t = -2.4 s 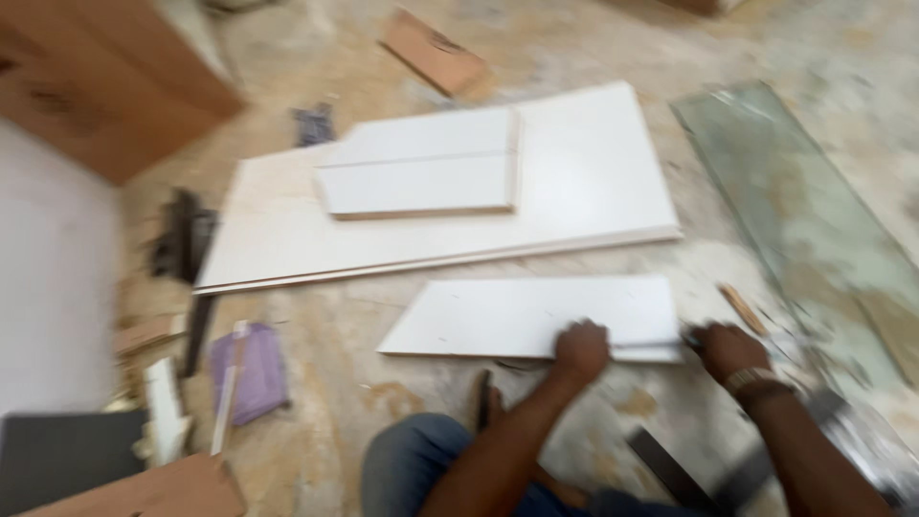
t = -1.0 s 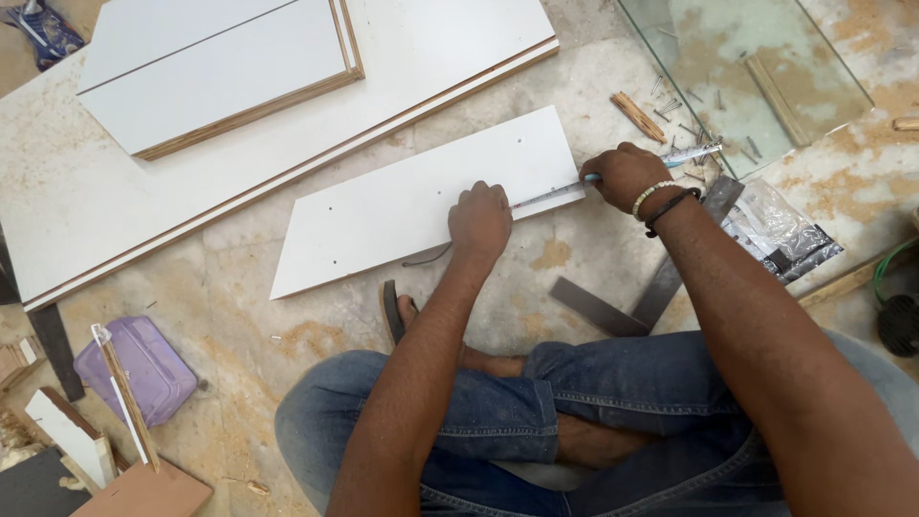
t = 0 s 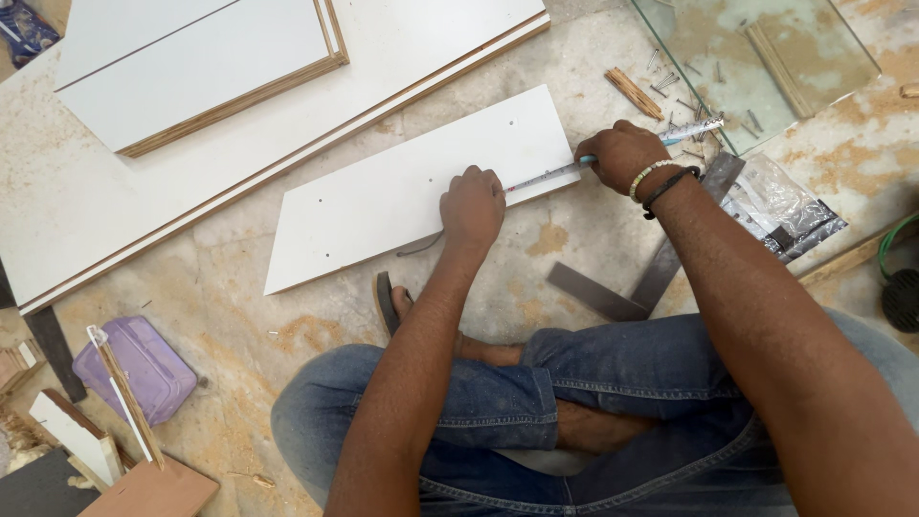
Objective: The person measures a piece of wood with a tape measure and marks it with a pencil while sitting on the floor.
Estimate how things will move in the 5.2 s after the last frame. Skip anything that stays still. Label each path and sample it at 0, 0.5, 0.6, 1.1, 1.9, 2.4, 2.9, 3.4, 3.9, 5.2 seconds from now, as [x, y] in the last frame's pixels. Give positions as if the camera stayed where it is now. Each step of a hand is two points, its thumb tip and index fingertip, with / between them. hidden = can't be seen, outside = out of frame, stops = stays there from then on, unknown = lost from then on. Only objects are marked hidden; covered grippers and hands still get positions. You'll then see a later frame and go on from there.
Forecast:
light blue pencil: [587, 159] [588, 160] [588, 160] [610, 132] [663, 112] [649, 120] [629, 131] [631, 124] [644, 120] [636, 132]
right hand: [596, 165]/[582, 163] [595, 165]/[582, 164] [595, 166]/[582, 164] [602, 141]/[593, 135] [659, 104]/[637, 113] [625, 130]/[613, 136] [615, 140]/[595, 138] [617, 131]/[608, 150] [616, 129]/[610, 126] [615, 145]/[603, 152]

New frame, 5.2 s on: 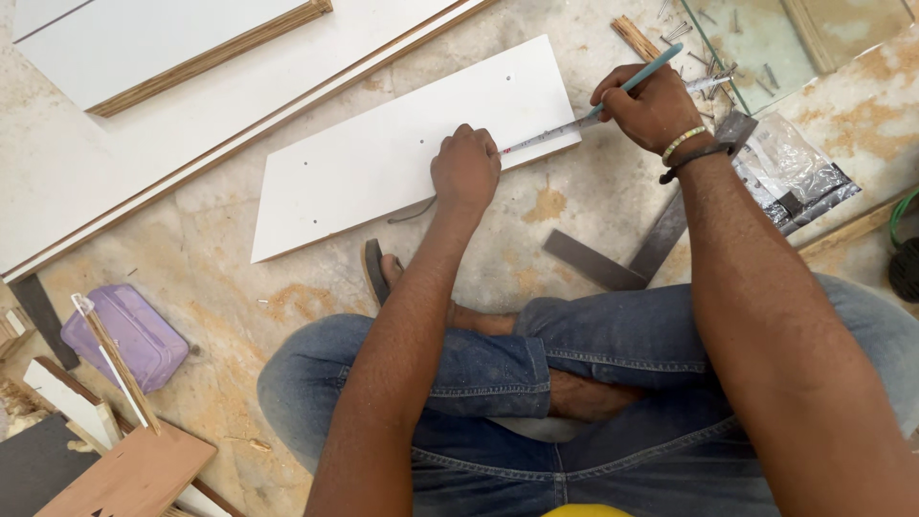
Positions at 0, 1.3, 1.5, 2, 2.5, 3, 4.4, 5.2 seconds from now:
light blue pencil: [636, 79] [635, 97] [633, 93] [611, 121] [615, 131] [617, 130] [620, 128] [637, 134]
left hand: [494, 157]/[490, 158] [495, 160]/[492, 160] [496, 159]/[492, 161] [500, 161]/[495, 162] [507, 167]/[499, 165] stops
right hand: [612, 93]/[599, 102] [614, 109]/[597, 117] [610, 106]/[599, 115] [587, 122]/[585, 104] [589, 133]/[584, 129] [589, 130]/[581, 129] [588, 130]/[580, 124] [596, 135]/[599, 123]

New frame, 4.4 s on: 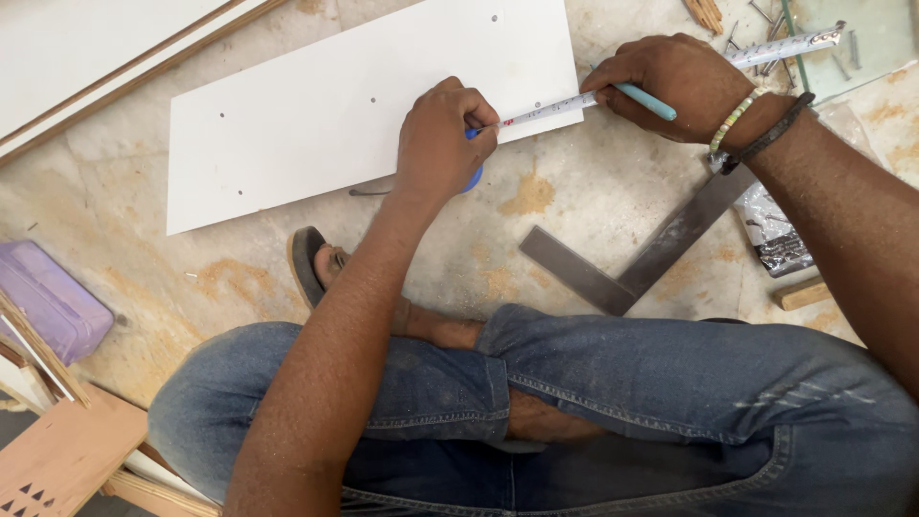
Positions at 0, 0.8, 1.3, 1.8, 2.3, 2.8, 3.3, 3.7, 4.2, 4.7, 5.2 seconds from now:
light blue pencil: [640, 98] [662, 114] [659, 90] [649, 92] [648, 92] [611, 85] [610, 89] [612, 90] [613, 86] [611, 85] [626, 82]
left hand: [494, 134]/[488, 132] [490, 139]/[484, 137] [487, 138]/[484, 135] [489, 136]/[484, 134] [488, 141]/[485, 138] [475, 136]/[474, 131] [483, 138]/[478, 134] [483, 140]/[478, 134] [487, 136]/[480, 131] [483, 134]/[478, 132] [491, 125]/[486, 125]
right hand: [599, 96]/[590, 84] [608, 109]/[615, 92] [602, 110]/[602, 97] [603, 104]/[594, 98] [605, 110]/[600, 102] [570, 108]/[572, 95] [575, 117]/[574, 104] [572, 115]/[573, 102] [571, 110]/[571, 99] [570, 109]/[570, 98] [589, 106]/[587, 99]

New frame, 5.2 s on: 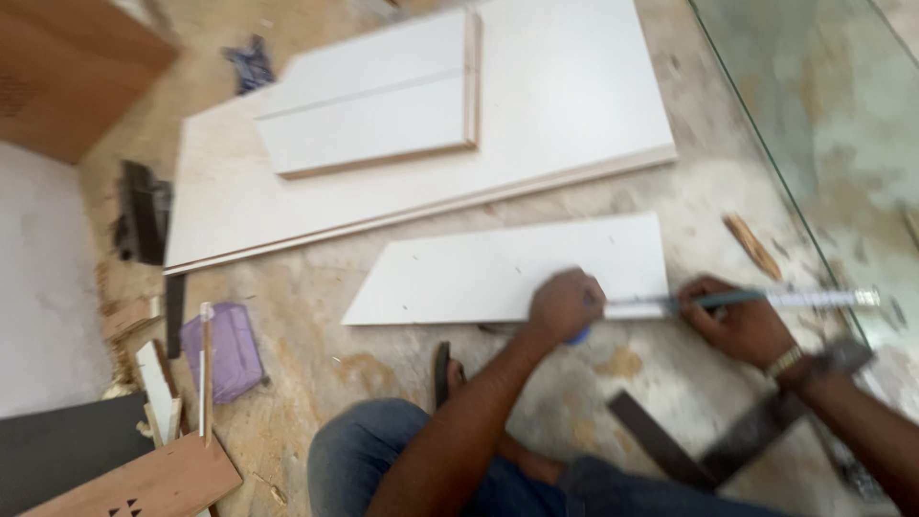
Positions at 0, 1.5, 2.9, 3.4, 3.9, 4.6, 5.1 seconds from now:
light blue pencil: [715, 299] [738, 301] [751, 301] [738, 310] [734, 314] [744, 306] [738, 311]
left hand: [600, 306]/[596, 305] [612, 311]/[607, 310] [614, 317]/[610, 314] stops
right hand: [683, 309]/[682, 305] [705, 307]/[704, 304] [714, 298]/[714, 302] [704, 317]/[700, 308] stops

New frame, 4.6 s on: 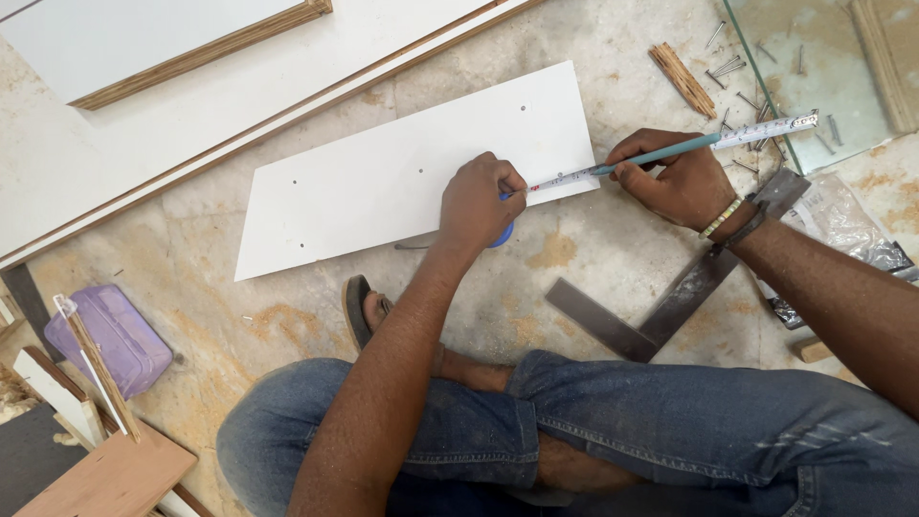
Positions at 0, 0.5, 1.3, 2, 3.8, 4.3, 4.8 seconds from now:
right hand: [620, 171]/[614, 164] [617, 178]/[612, 170] [615, 180]/[612, 172] [617, 180]/[612, 174] [736, 211]/[720, 201] [767, 244]/[753, 228] [807, 239]/[800, 216]

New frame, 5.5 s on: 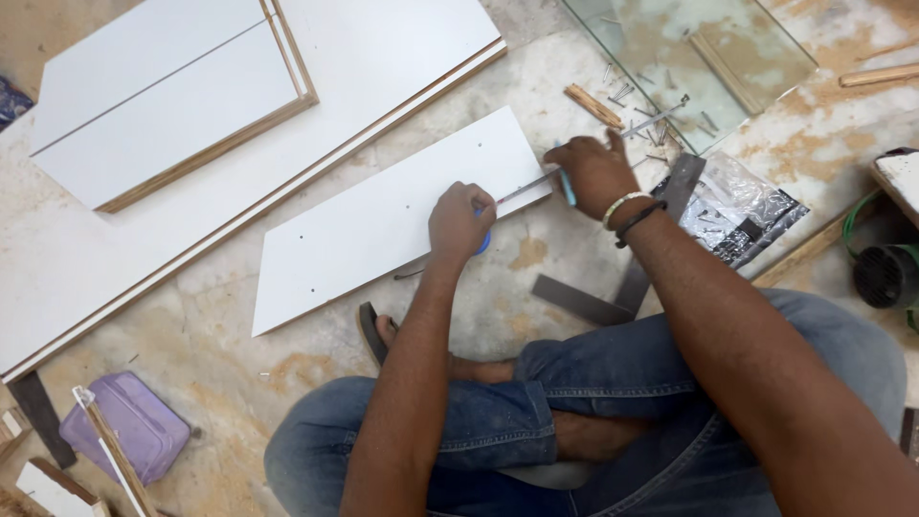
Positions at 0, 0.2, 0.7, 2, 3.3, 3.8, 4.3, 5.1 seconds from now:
light blue pencil: [566, 187] [591, 182] [581, 188] [581, 193] [602, 158] [593, 169] stops
left hand: [491, 206]/[486, 207] [499, 212]/[495, 211] [507, 214]/[503, 210] stops
right hand: [556, 177]/[548, 162] [584, 171]/[577, 172] [571, 182]/[564, 183] [572, 184]/[561, 188] [582, 175]/[577, 182] [573, 185]/[568, 187] [569, 189]/[566, 190] [569, 191]/[566, 191]

